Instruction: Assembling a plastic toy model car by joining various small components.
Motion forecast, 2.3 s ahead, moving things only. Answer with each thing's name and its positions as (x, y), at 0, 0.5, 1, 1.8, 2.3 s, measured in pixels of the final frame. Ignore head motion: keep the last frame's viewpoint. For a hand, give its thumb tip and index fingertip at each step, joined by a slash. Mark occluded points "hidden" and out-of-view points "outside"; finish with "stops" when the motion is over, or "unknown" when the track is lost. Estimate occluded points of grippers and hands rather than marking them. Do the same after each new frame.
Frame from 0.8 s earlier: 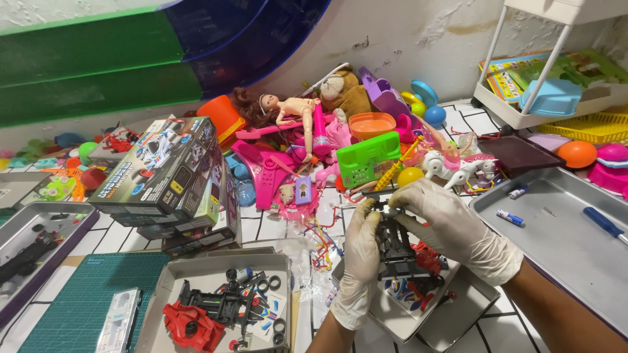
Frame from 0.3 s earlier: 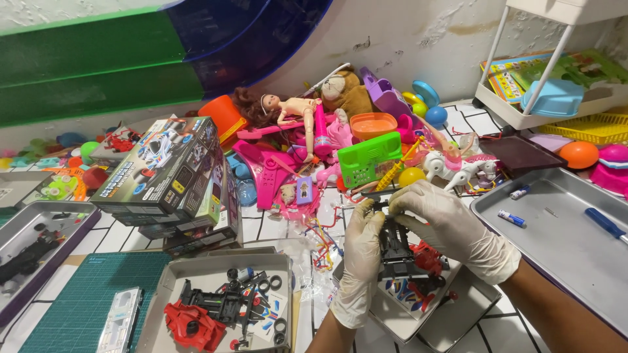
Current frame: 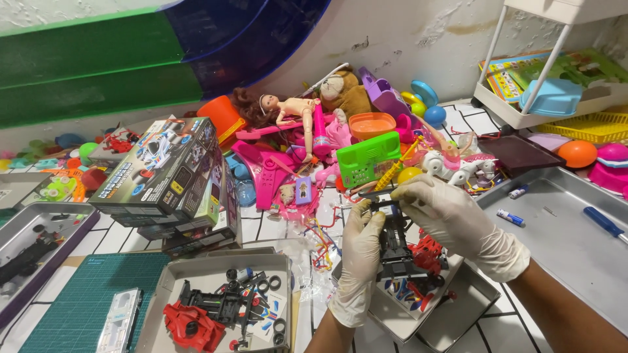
right hand: (397, 204)/(396, 196) (397, 205)/(404, 182) (390, 210)/(392, 189) (387, 210)/(389, 198) (385, 210)/(390, 193)

